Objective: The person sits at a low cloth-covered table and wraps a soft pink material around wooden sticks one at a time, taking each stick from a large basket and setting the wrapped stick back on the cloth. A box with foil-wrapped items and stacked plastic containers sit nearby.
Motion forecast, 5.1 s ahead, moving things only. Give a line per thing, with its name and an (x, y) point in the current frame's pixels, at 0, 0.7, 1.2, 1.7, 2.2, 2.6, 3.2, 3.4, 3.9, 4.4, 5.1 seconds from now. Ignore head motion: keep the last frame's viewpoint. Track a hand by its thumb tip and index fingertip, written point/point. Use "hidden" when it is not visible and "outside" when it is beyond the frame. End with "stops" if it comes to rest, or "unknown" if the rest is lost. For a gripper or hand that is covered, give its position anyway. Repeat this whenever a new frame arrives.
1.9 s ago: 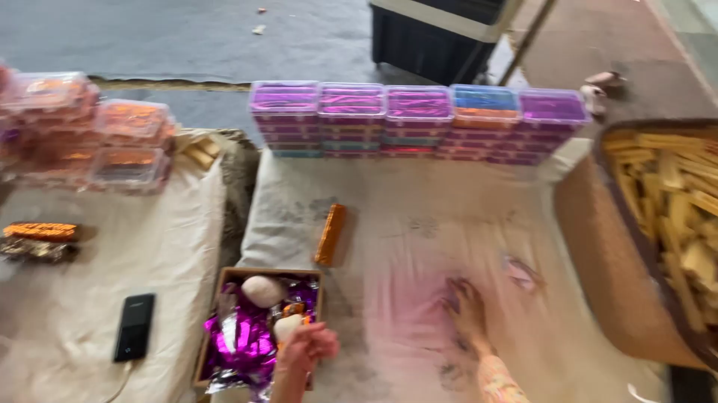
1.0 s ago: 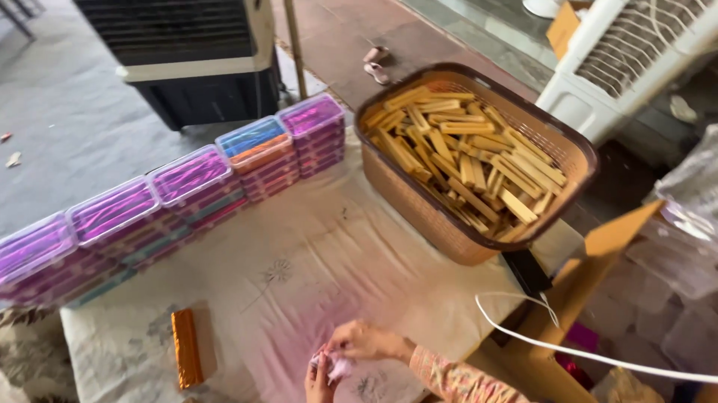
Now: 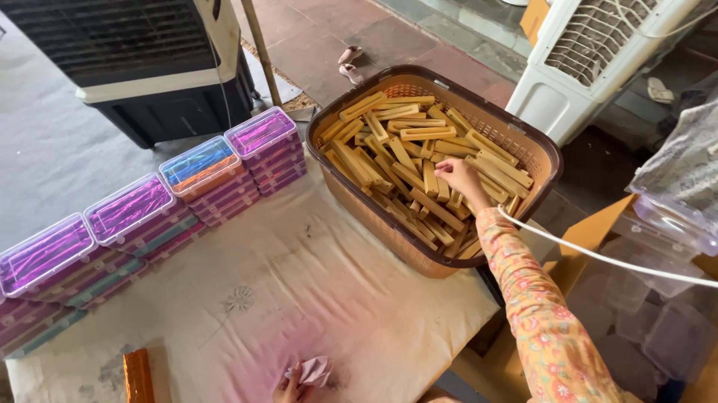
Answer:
small pink cloth: (313, 371) (316, 368) (310, 377) (301, 398) (277, 389) (332, 328) (331, 334) (331, 331) (255, 377) stops
slotted wooden stick: hidden (437, 177) (359, 217) (256, 340) (266, 362) (270, 361) (299, 332) stops
slotted wooden stick: hidden (443, 174) (365, 204) (265, 325) (258, 302) stops
left hand: (299, 359)/(304, 357) (298, 362)/(305, 363) (294, 367)/(301, 374) (287, 392)/(295, 390) (279, 384)/(271, 375) (251, 378)/(230, 361) (285, 361)/(282, 352) (285, 359)/(282, 350) (275, 360)/(282, 354) stops
right hand: (434, 172)/(436, 168) (429, 182)/(445, 172) (372, 236)/(360, 212) (271, 351)/(252, 332) (285, 399)/(269, 384) (330, 335)/(330, 315) (332, 335)/(328, 324) (332, 332)/(330, 322) (274, 376)/(254, 370) (278, 379)/(254, 372) (283, 380)/(262, 372)

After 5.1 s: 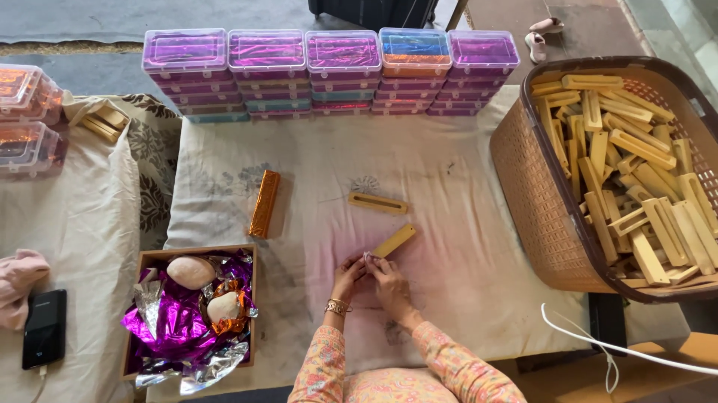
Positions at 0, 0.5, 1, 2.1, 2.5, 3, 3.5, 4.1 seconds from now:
small pink cloth: (367, 259) (378, 249) (398, 233) (407, 227) (373, 257) (366, 259) (381, 248) (378, 254)
right hand: (380, 274)/(367, 257) (393, 265)/(375, 246) (402, 243)/(394, 229) (412, 236)/(402, 224) (386, 265)/(372, 253) (382, 272)/(370, 260) (389, 262)/(375, 246) (383, 266)/(376, 252)

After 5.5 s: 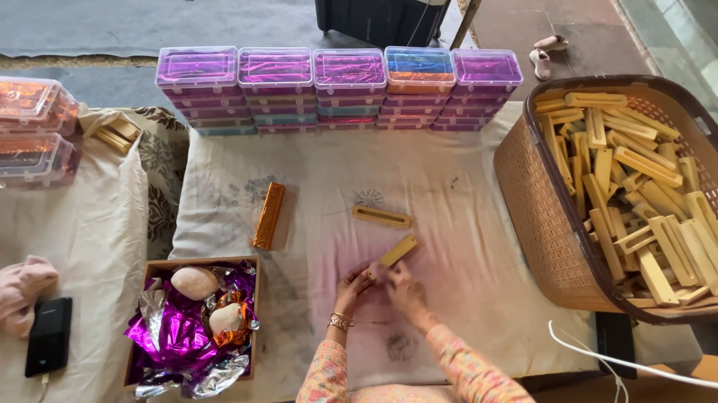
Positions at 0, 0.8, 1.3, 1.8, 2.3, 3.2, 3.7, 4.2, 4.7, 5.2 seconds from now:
small pink cloth: (379, 272) (406, 245) (394, 260) (378, 275) (376, 270) (388, 259) (376, 273) (381, 266) (407, 243) (407, 245)
right hand: (386, 284)/(378, 265) (412, 255)/(405, 239) (401, 270)/(391, 254) (389, 284)/(375, 268) (384, 286)/(381, 267) (399, 267)/(387, 255) (386, 284)/(373, 269) (394, 278)/(381, 262) (412, 253)/(404, 241) (414, 255)/(403, 241)

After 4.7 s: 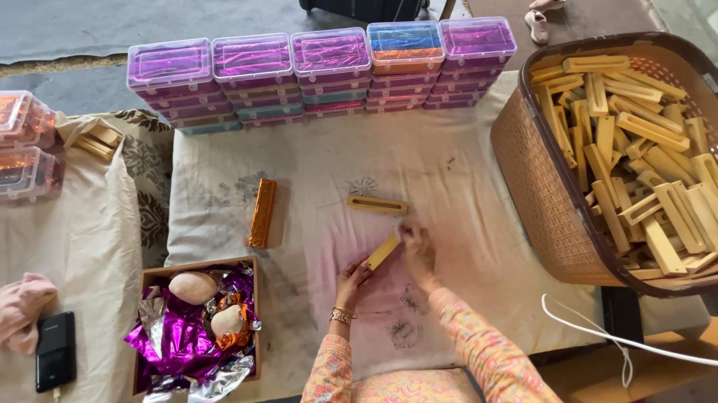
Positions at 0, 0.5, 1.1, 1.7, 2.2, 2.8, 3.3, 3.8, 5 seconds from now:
small pink cloth: (402, 231) (402, 232) (356, 225) (383, 251) (377, 260) (371, 263) (385, 249) (404, 230) (375, 260)
left hand: (364, 262)/(367, 256) (359, 260)/(367, 257) (364, 263)/(367, 256) (374, 267)/(370, 256) (372, 276)/(370, 262) stops
right hand: (407, 240)/(398, 229) (409, 243)/(397, 229) (373, 232)/(351, 204) (391, 263)/(377, 251) (393, 270)/(376, 254) (385, 280)/(370, 262) (397, 263)/(384, 247) (414, 246)/(404, 235) (384, 277)/(373, 258)

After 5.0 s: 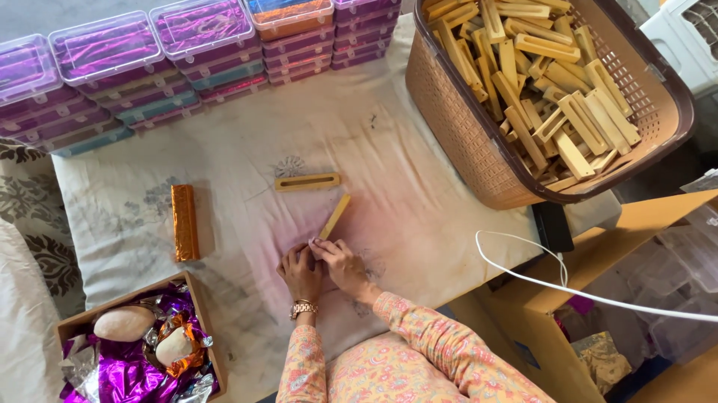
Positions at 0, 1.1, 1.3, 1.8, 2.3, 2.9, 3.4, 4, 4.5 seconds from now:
small pink cloth: (315, 244) (324, 229) (319, 247) (317, 245) (337, 214) (344, 205) (335, 218) (324, 231) (316, 247)
right hand: (328, 258)/(313, 243) (340, 241)/(322, 229) (337, 255)/(318, 243) (335, 251)/(319, 241) (355, 225)/(342, 216) (359, 214)/(343, 202) (356, 230)/(334, 217) (345, 245)/(322, 233) (334, 257)/(313, 245)

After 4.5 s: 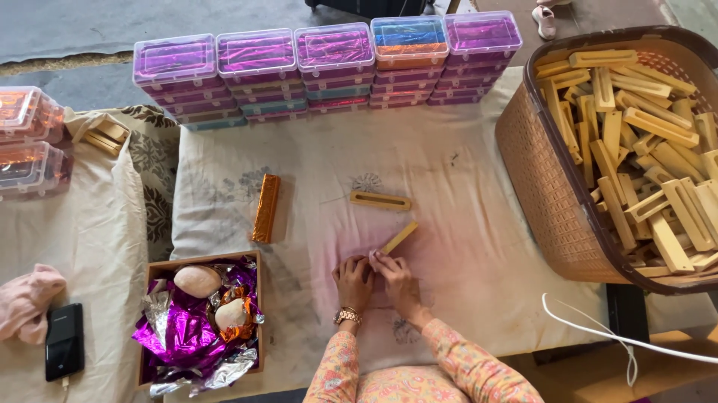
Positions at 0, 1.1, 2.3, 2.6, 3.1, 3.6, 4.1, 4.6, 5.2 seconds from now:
small pink cloth: (374, 259) (413, 225) (401, 241) (384, 254) (374, 260) (375, 258) (392, 243) (405, 233) (407, 238)
right hand: (388, 273)/(371, 256) (424, 232)/(413, 221) (409, 254)/(399, 240) (397, 267)/(381, 251) (390, 271)/(373, 257) (395, 271)/(377, 253) (405, 258)/(391, 244) (411, 247)/(400, 233) (404, 244)/(401, 239)

